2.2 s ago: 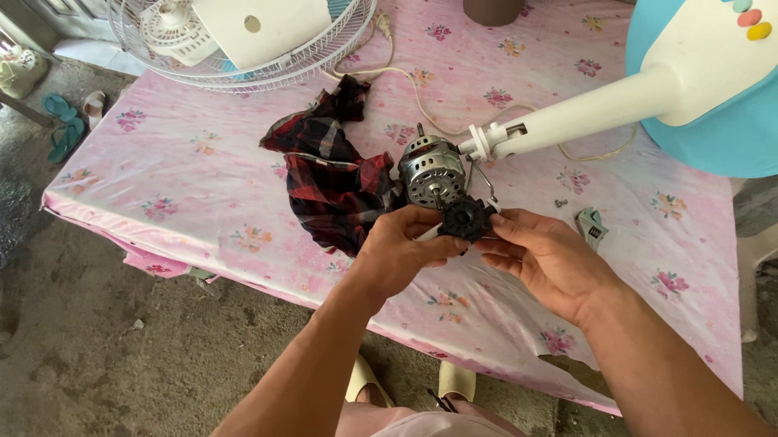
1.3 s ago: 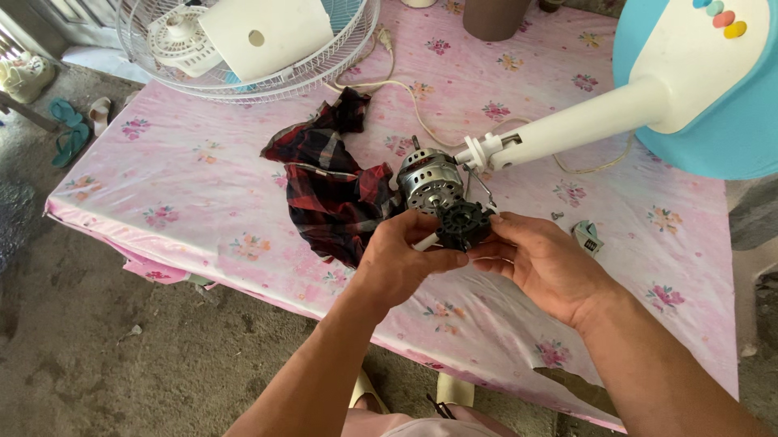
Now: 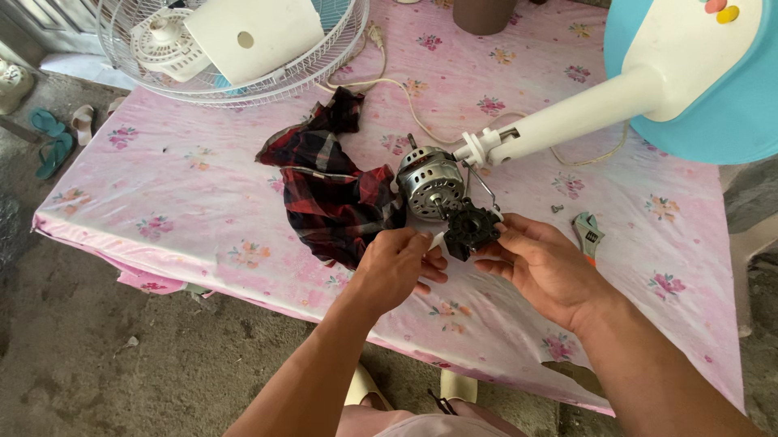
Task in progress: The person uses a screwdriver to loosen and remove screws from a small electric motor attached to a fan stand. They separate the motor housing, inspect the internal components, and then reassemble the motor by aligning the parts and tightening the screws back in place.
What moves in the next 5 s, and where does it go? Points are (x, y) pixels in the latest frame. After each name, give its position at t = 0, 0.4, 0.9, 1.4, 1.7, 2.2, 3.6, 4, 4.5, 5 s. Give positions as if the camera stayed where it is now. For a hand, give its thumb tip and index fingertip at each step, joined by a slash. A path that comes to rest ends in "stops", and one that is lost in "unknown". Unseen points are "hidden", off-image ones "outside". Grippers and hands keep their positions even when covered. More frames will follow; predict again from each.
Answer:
left hand: (425, 234)/(436, 253) (439, 245)/(432, 248) (425, 220)/(437, 253) (444, 235)/(437, 246) (425, 235)/(435, 252) (438, 257)/(428, 242) (422, 219)/(434, 257) (442, 239)/(432, 248) (439, 240)/(441, 237) (437, 249)/(431, 235)

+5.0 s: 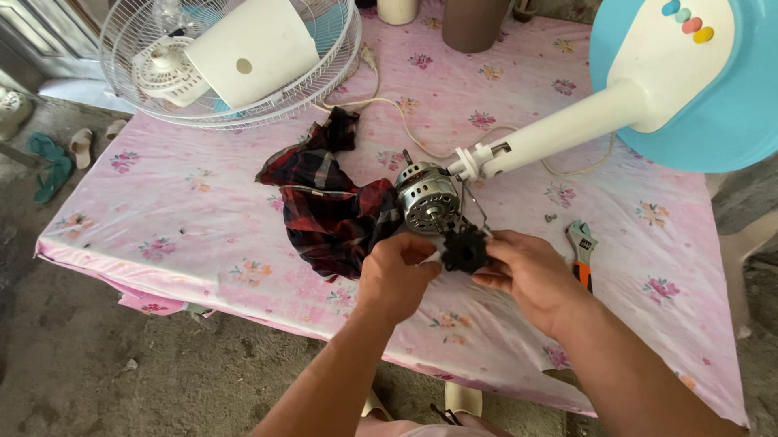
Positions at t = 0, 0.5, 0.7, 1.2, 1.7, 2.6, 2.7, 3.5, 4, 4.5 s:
black plastic gearbox with white knob: (464, 248) (470, 240) (466, 234) (406, 188) (396, 185) (424, 205) (423, 205) (414, 184) (401, 185) (412, 188)
black and yellow screwdriver: hidden hidden hidden (512, 259) (502, 257) (502, 262) (502, 262) (489, 253) (545, 276) (496, 304)
left hand: (435, 265)/(428, 252) (435, 253)/(439, 245) (423, 237)/(424, 231) (377, 201)/(378, 193) (371, 206)/(368, 196) (375, 200)/(370, 189) (375, 199)/(372, 187) (396, 217)/(383, 190) (390, 217)/(380, 189) (369, 196)/(383, 185)
right hand: (488, 241)/(472, 246) (505, 231)/(488, 241) (500, 222)/(480, 232) (536, 215)/(522, 207) (502, 266)/(507, 249) (503, 271)/(510, 252) (502, 262)/(515, 241) (494, 278)/(511, 266) (535, 289)/(555, 283) (506, 265)/(521, 272)

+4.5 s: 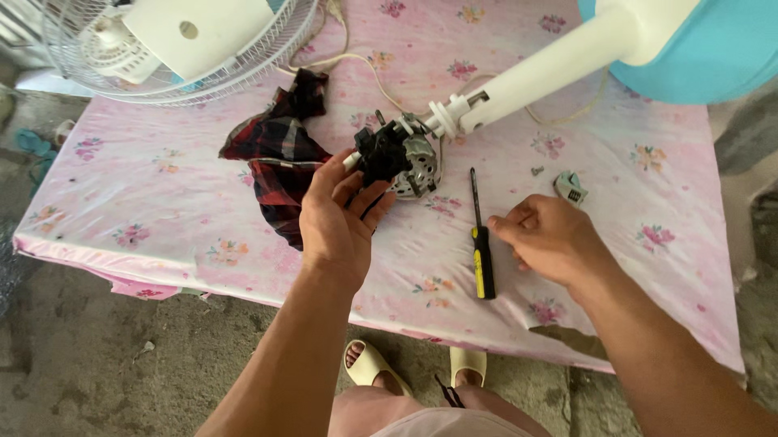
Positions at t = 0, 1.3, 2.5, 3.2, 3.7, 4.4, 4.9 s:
black plastic gearbox with white knob: (382, 152) (433, 191) (414, 183) (420, 178) (406, 176) (443, 214) (434, 220)
black and yellow screwdriver: (480, 240) (480, 240) (480, 240) (480, 240) (480, 240) (480, 240) (496, 242)
left hand: (334, 164)/(352, 152) (381, 221)/(388, 203) (392, 197)/(394, 185) (399, 184)/(400, 174) (382, 178)/(406, 197) (388, 217)/(399, 219) (369, 203)/(346, 164)
right hand: (491, 228)/(508, 234) (447, 192)/(440, 185) (442, 201)/(438, 187) (426, 215)/(437, 179) (400, 204)/(417, 163) (486, 234)/(502, 219) (486, 232)/(505, 230)

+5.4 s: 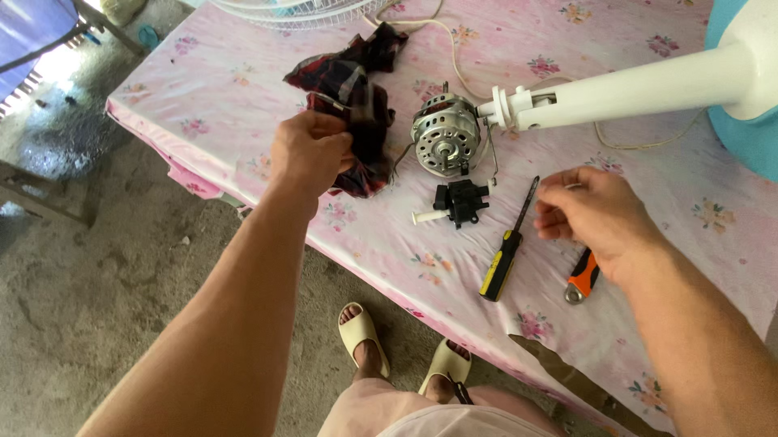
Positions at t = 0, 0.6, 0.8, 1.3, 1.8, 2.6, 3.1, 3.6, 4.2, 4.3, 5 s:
black and yellow screwdriver: (508, 245) (508, 245) (508, 245) (508, 245) (508, 245) (508, 245) (528, 239) (485, 231) (477, 222) (473, 223) (472, 270)
adjustable wrench with orange handle: (586, 267) (586, 267) (586, 267) (586, 267) (586, 267) (605, 261) (631, 260) (693, 291) (646, 271) (643, 271) (654, 268)
red and black plaid cloth: (346, 115) (346, 118) (344, 111) (276, 93) (257, 93) stops
white and blue fan stand with metal motor: (632, 92) (632, 92) (632, 92) (632, 92) (639, 75) (624, 42) (588, 77) stops
left hand: (348, 133)/(345, 123) (350, 130)/(312, 82) (330, 127)/(331, 88) (267, 83)/(252, 48) (454, 126)/(422, 130) (424, 68)/(385, 47) (536, 260)/(501, 241) (458, 223)/(468, 250) (460, 224)/(458, 232) (464, 222)/(457, 225) (481, 263)/(474, 252)
right hand: (542, 193)/(542, 193) (529, 184)/(525, 187) (504, 172)/(502, 178) (519, 176)/(515, 180) (581, 158)/(579, 151) (612, 222)/(645, 216) (624, 244)/(647, 235) (694, 266)/(705, 251) (657, 272)/(676, 249) (648, 276)/(666, 255) (480, 284)/(486, 274)

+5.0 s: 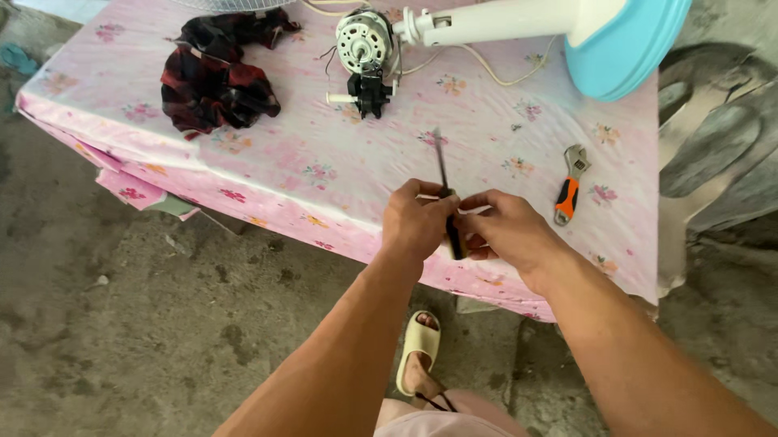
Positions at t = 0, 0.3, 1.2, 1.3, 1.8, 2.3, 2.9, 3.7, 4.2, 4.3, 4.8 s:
black plastic gearbox with white knob: (370, 93) (370, 93) (370, 93) (370, 93) (370, 93) (370, 93) (356, 94) (349, 72) (349, 75) (354, 76) (347, 68)
black and yellow screwdriver: (449, 204) (463, 209) (527, 195) stops
left hand: (454, 199)/(444, 196) (447, 195)/(452, 196) (414, 167)/(419, 174) (405, 165)/(412, 171) (409, 172)/(411, 182) (349, 137)/(358, 148) (326, 99)/(332, 120) (340, 86)/(349, 98) (325, 87)/(347, 96) (334, 92)/(352, 103) (336, 106)/(337, 104)
right hand: (457, 213)/(458, 212) (454, 211)/(461, 218) (489, 160)/(492, 158) (477, 155)/(479, 155) (419, 143)/(416, 136) (403, 124)/(403, 117) (388, 112)/(382, 119) (389, 96)/(388, 106) (384, 114)/(389, 111) (384, 112)/(389, 109) (383, 106)/(385, 101)

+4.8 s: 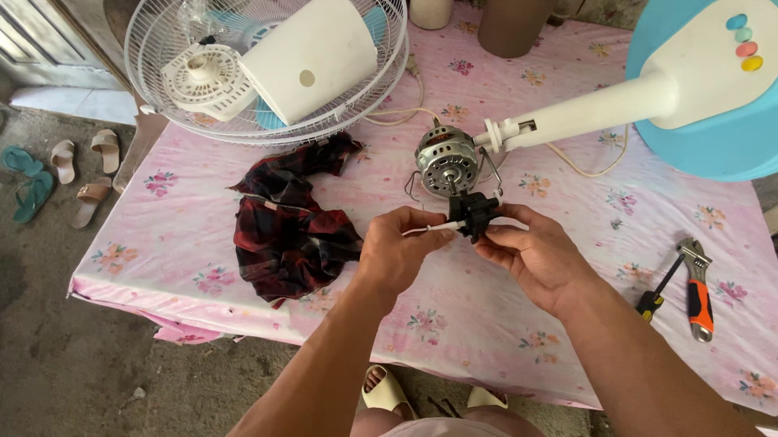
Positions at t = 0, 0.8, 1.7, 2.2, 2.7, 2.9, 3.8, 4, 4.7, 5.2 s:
black plastic gearbox with white knob: (473, 214) (469, 222) (469, 229) (466, 219) (468, 224) (467, 223) (463, 220) (464, 219) (470, 184) (466, 183)
left hand: (446, 238)/(439, 228) (425, 226)/(434, 240) (429, 237)/(436, 253) (435, 236)/(437, 237) (428, 236)/(432, 243) (433, 236)/(436, 240) (438, 252)/(436, 235) (432, 232)/(436, 228) (414, 181)/(434, 203) (410, 184)/(430, 203)
right hand: (493, 227)/(485, 213) (488, 232)/(485, 219) (488, 241)/(485, 226) (481, 235)/(480, 220) (486, 240)/(483, 219) (482, 239)/(480, 220) (481, 212)/(472, 214) (480, 201)/(476, 215) (497, 154)/(479, 187) (489, 161)/(477, 195)

